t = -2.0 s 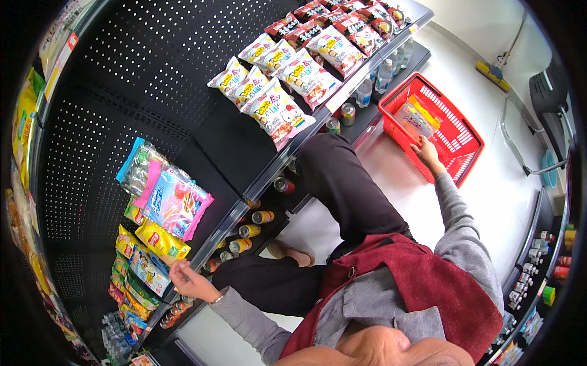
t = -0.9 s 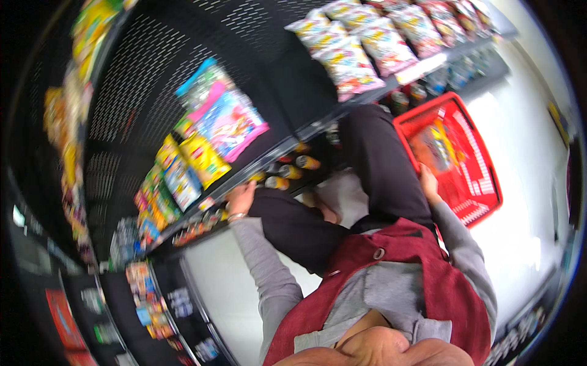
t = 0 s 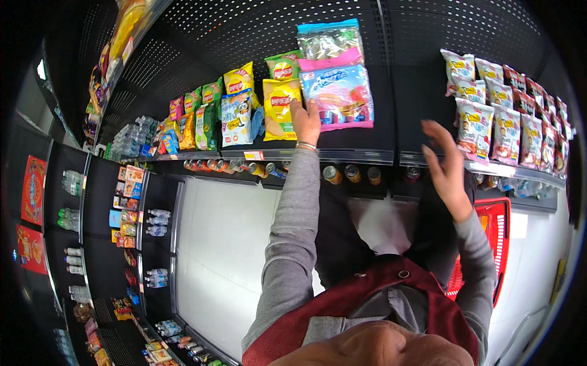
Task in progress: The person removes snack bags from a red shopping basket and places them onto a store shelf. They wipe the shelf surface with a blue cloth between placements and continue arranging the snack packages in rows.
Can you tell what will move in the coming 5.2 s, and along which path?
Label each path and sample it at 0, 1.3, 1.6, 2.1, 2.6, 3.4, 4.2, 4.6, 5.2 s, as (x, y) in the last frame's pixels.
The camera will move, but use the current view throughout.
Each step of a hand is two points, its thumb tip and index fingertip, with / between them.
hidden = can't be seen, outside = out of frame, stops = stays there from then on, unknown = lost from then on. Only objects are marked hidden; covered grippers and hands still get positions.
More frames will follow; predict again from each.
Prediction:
pink Ameria snack bag: (337, 93) (371, 87) (496, 170) (474, 232) hidden hidden (477, 238) (477, 238) hidden
blue and clear sandwich cake bag: (330, 44) (330, 44) (330, 44) (330, 44) (333, 63) (341, 65) (480, 106) (528, 234) (487, 232)
left hand: (312, 100)/(298, 100) (313, 80)/(323, 61) (319, 69)/(338, 65) (319, 80)/(310, 70) (318, 76)/(300, 74) (322, 75)/(325, 83) (352, 73)/(360, 74) (342, 69)/(350, 69) (349, 74)/(354, 75)
right hand: (428, 151)/(432, 126) (402, 114)/(425, 89) (501, 199)/(498, 189) (473, 251)/(480, 250) (492, 181)/(500, 168) (371, 90)/(382, 80) (484, 138)/(481, 125) (525, 258)/(526, 242) (492, 251)/(500, 252)

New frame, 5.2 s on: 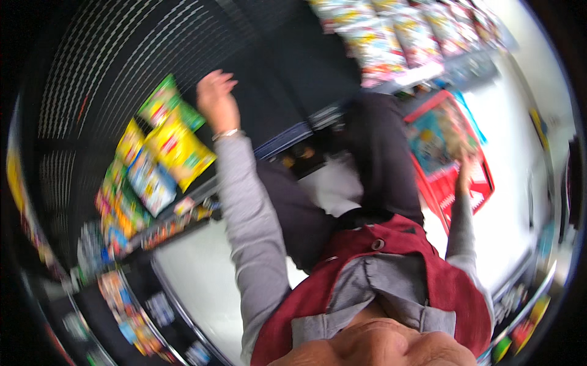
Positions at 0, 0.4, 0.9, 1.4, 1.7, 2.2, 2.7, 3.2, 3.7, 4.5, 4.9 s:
blue and clear sandwich cake bag: (445, 134) (452, 122) stops
blue cloth: (166, 178) (166, 178) (165, 168) (142, 163) (169, 89) (261, 74) (296, 34) (253, 60) (204, 95) (291, 52) (220, 101)
left hand: (213, 77)/(220, 73) (189, 96)/(189, 94) (175, 176)/(174, 166) (131, 167)/(121, 155) (126, 114)/(117, 100) (260, 83)/(242, 74) (317, 42)/(299, 29) (266, 65)/(249, 56) (217, 96)/(197, 96) (304, 63)/(290, 49) (232, 110)/(220, 99)
right hand: (461, 147)/(469, 144) (374, 98)/(374, 71) (268, 122)/(252, 115) (273, 172)/(263, 167) (284, 178)/(272, 172) (292, 189)/(287, 188) (273, 194)/(253, 189) (301, 184)/(298, 182) (310, 190)/(302, 186) (302, 178)/(301, 176) (303, 169)/(300, 168)

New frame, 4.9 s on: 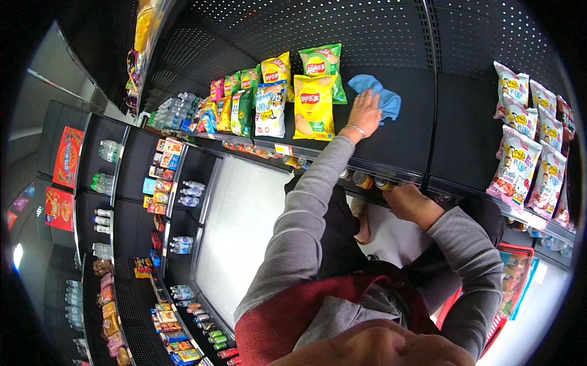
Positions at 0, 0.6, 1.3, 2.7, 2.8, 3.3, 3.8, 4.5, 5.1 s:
blue cloth: (376, 96) (359, 114) (484, 152) (353, 125) (356, 115) (351, 75) (427, 82) (477, 89) (480, 142)
left hand: (381, 111)/(377, 94) (359, 130)/(358, 109) (469, 183)/(485, 166) (364, 141)/(349, 117) (369, 129)/(354, 106) (363, 81)/(342, 72) (435, 98)/(422, 75) (470, 105)/(481, 91) (461, 158)/(482, 151)
right hand: (394, 205)/(393, 202) (390, 208)/(392, 206) (378, 226)/(378, 222) (382, 227)/(384, 219) (381, 227)/(383, 218) (378, 229)/(378, 227) (373, 235)/(374, 230) (376, 223)/(378, 218) (382, 211)/(385, 209)

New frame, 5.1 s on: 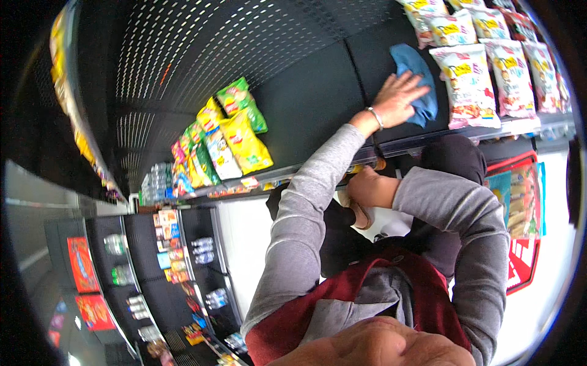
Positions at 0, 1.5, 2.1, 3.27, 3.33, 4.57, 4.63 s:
blue and clear sandwich cake bag: (515, 199) (515, 199) (515, 199) (519, 196) (521, 195) (352, 22) (352, 21)
blue cloth: (415, 82) (265, 119) (270, 141) stops
left hand: (409, 107)/(427, 89) (279, 141)/(277, 125) (347, 106)/(347, 81) (363, 96)/(362, 81) (363, 96)/(362, 80) (339, 49)/(343, 54) (338, 49)/(344, 53)
right hand: (359, 196)/(362, 193) (371, 188)/(370, 183) (352, 219)/(349, 205) (508, 215)/(514, 210) (512, 216)/(520, 211) (389, 24)/(396, 24) (390, 23)/(398, 21)

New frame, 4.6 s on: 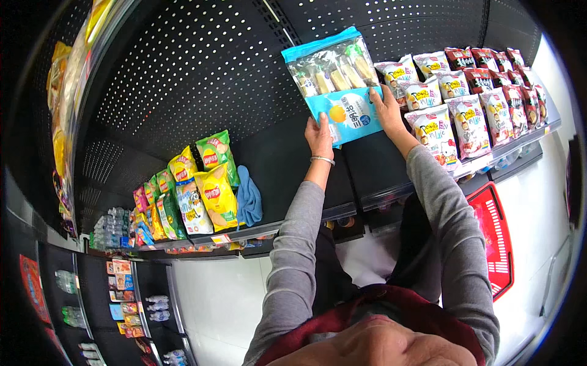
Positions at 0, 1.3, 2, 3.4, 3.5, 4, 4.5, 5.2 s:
pink Ameria snack bag: (478, 242) (478, 242) (478, 242) (479, 230) (485, 227) (434, 125) (368, 142) (365, 143)
left hand: (323, 113)/(327, 117) (290, 146)/(289, 139) (296, 144)/(298, 137) (316, 146)/(318, 143) (318, 145)/(320, 143) (342, 148)/(348, 138) (351, 155)/(342, 154) (340, 150)/(331, 145)
right hand: (372, 91)/(376, 89) (380, 85)/(389, 73) (435, 266)/(441, 252) (477, 248)/(487, 243) (487, 248)/(499, 242) (469, 150)/(465, 146) (397, 131)/(398, 132) (412, 144)/(419, 130)

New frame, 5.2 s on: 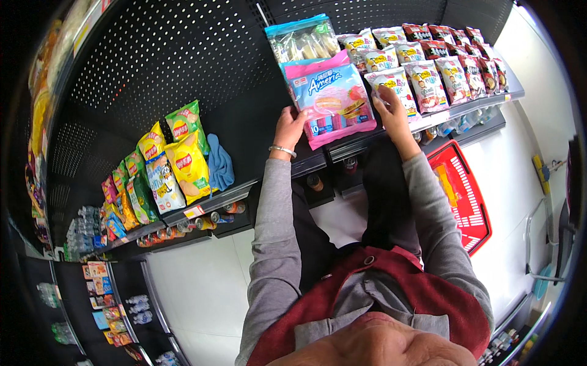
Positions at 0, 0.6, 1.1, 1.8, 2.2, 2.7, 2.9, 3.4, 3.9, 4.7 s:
red shopping basket: (457, 197) (451, 206) (449, 205) (459, 206) (453, 207) (448, 206) (437, 214) (388, 241) (393, 243) (393, 243)
orange Ameria snack bag: (446, 186) (446, 186) (446, 186) (446, 186) (446, 186) (446, 186) (446, 186) (446, 186) (377, 219) (403, 209)
left hand: (306, 110)/(297, 109) (286, 134)/(278, 124) (352, 251)/(348, 240) (354, 261)/(348, 254) (337, 267)/(330, 256) (301, 282)/(299, 269) (292, 279)/(293, 265) (290, 270)/(293, 258) (281, 251)/(281, 235) (278, 177)/(280, 155)
right hand: (374, 100)/(379, 89) (417, 220)/(427, 209) (419, 224)/(422, 215) (430, 227)/(431, 226) (431, 225)/(434, 221) (437, 223)/(440, 222) (415, 227)/(417, 225) (358, 251)/(360, 250) (384, 230)/(392, 226) (424, 214)/(435, 208)

